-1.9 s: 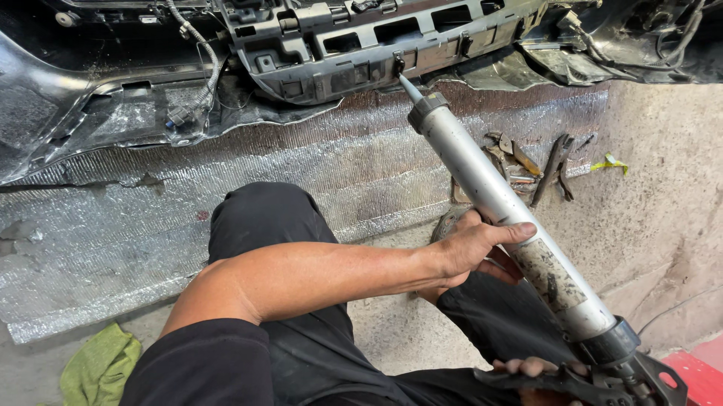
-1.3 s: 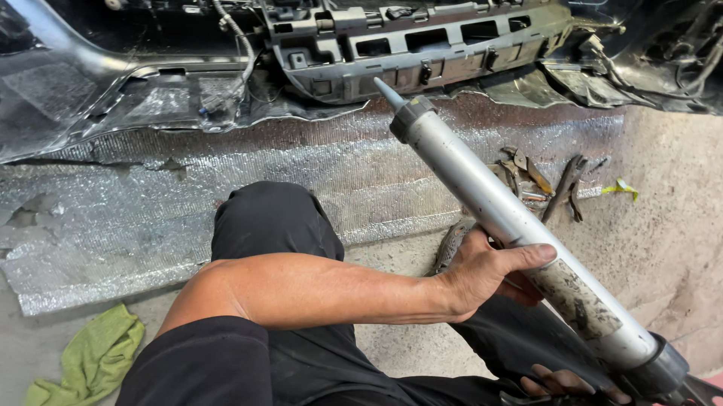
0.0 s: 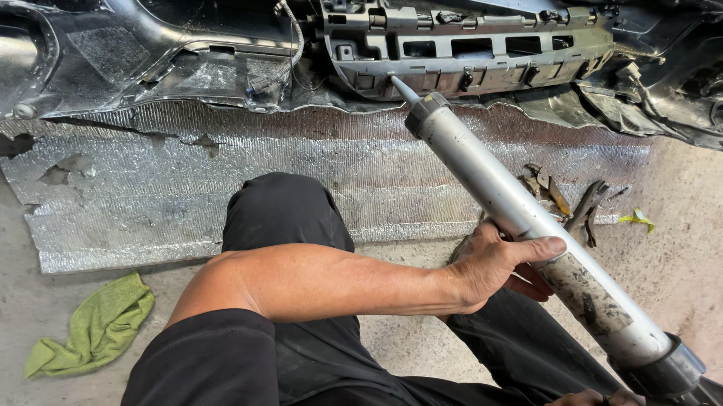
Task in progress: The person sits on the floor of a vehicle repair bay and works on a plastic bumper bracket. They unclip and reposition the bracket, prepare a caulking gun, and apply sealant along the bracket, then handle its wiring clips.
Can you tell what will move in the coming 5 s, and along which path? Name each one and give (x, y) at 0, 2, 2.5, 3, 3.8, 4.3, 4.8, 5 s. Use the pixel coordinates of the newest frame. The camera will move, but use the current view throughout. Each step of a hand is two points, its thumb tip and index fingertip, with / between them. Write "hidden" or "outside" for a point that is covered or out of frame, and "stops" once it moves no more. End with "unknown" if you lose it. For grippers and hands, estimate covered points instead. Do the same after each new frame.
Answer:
silver caulking gun: (540, 239) (529, 251) (539, 260) (635, 239) (720, 326) (710, 290) stops
left hand: (557, 247)/(544, 228) (543, 259)/(541, 252) (562, 278)/(564, 266) (654, 284)/(642, 269) (537, 311)/(536, 295) (455, 202)/(448, 198) (460, 225)/(449, 220) (459, 239)/(449, 230)

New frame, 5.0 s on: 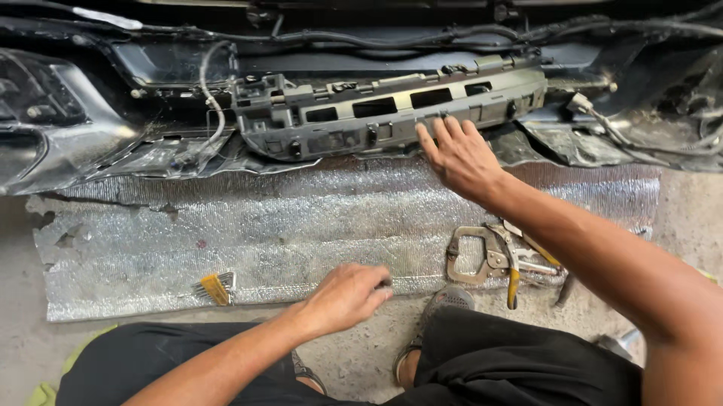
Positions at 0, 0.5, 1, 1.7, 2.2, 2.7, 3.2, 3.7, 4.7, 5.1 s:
long black plastic bumper bracket: (393, 111) (390, 108) (403, 105) (425, 85) (432, 78) (428, 49) (429, 29) (417, 18) (425, 42) (435, 28)
left hand: (389, 295)/(382, 286) (367, 321)/(355, 315) (362, 338)/(356, 332) (355, 251)/(352, 245) (303, 127)/(326, 116) (283, 101)/(304, 89) (263, 76)/(287, 66) (245, 61)/(269, 52) (291, 38)/(315, 44) (291, 8)/(319, 11)
right hand: (440, 152)/(427, 125) (411, 132)/(400, 97) (422, 138)/(405, 96) (418, 110)/(398, 82) (384, 118)/(383, 75) (402, 176)/(377, 144) (445, 129)/(447, 84) (455, 79)/(442, 36) (472, 54)/(469, 43) (477, 50)/(473, 50)

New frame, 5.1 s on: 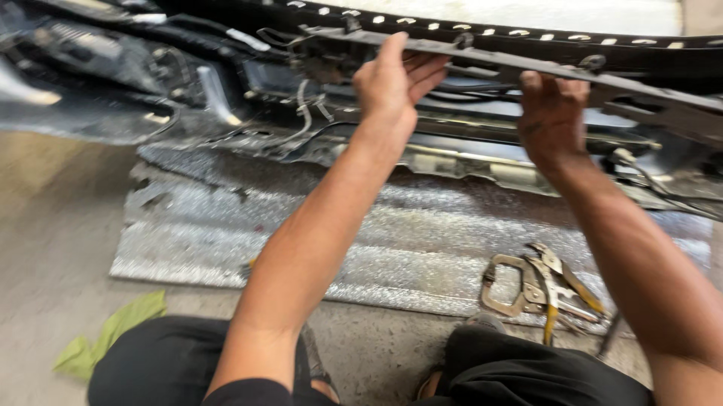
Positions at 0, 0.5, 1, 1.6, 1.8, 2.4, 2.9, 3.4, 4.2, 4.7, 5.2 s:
long black plastic bumper bracket: (503, 70) (518, 87) (506, 91) (503, 95) (513, 104) (497, 120) (482, 137) (492, 133) (524, 133) (547, 129) (576, 136)
wiring connector on grey cable: (275, 150) (275, 150) (275, 150) (275, 150) (275, 150) (275, 150) (275, 150) (275, 150) (286, 132) (303, 101) (327, 90)
left hand: (399, 37)/(416, 44) (394, 36)/(413, 45) (409, 172)/(408, 184) (258, 122)/(257, 122) (273, 97)/(269, 77) (283, 81)/(289, 67) (282, 93)/(289, 82) (279, 120)/(290, 103) (293, 126)/(303, 120) (309, 103)/(323, 88) (337, 100)/(344, 91)
right hand: (534, 97)/(531, 96) (523, 96)/(514, 81) (522, 107)/(518, 98) (537, 126)/(533, 121) (546, 134)/(543, 128) (535, 144)/(529, 140) (510, 153)/(509, 150) (526, 158)/(522, 155) (555, 158)/(552, 153) (584, 164)/(581, 157) (614, 174)/(610, 165)

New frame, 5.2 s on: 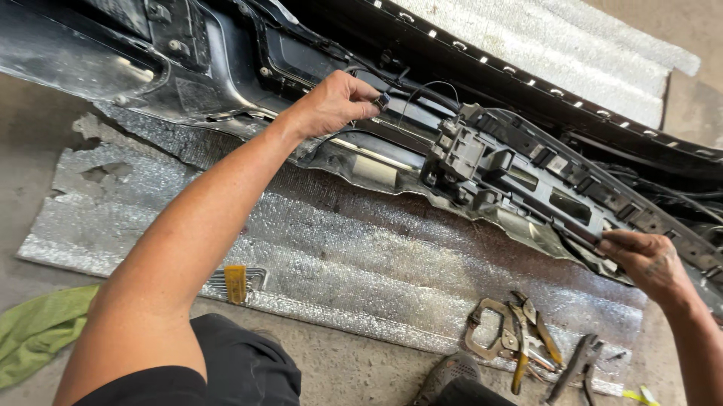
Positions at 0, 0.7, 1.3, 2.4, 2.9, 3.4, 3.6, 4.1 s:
long black plastic bumper bracket: (576, 203) (646, 268) (625, 283) (589, 276) (584, 254) (581, 244) (580, 236) (573, 236)
wiring connector on grey cable: (381, 103) (379, 102) (388, 124) (390, 148) (398, 163) stops
left hand: (379, 112)/(387, 104) (385, 113)/(390, 107) (389, 130)/(395, 122) (387, 150)/(393, 144) (397, 164)/(400, 161) (397, 165)/(399, 162) (396, 165)/(397, 162) (396, 164)/(392, 165)
right hand: (603, 247)/(598, 237) (650, 342)/(637, 337) (640, 357)/(627, 346) (619, 330)/(614, 324) (614, 304)/(609, 298) (611, 278)/(607, 274) (610, 274)/(607, 269) (603, 272)/(599, 270)

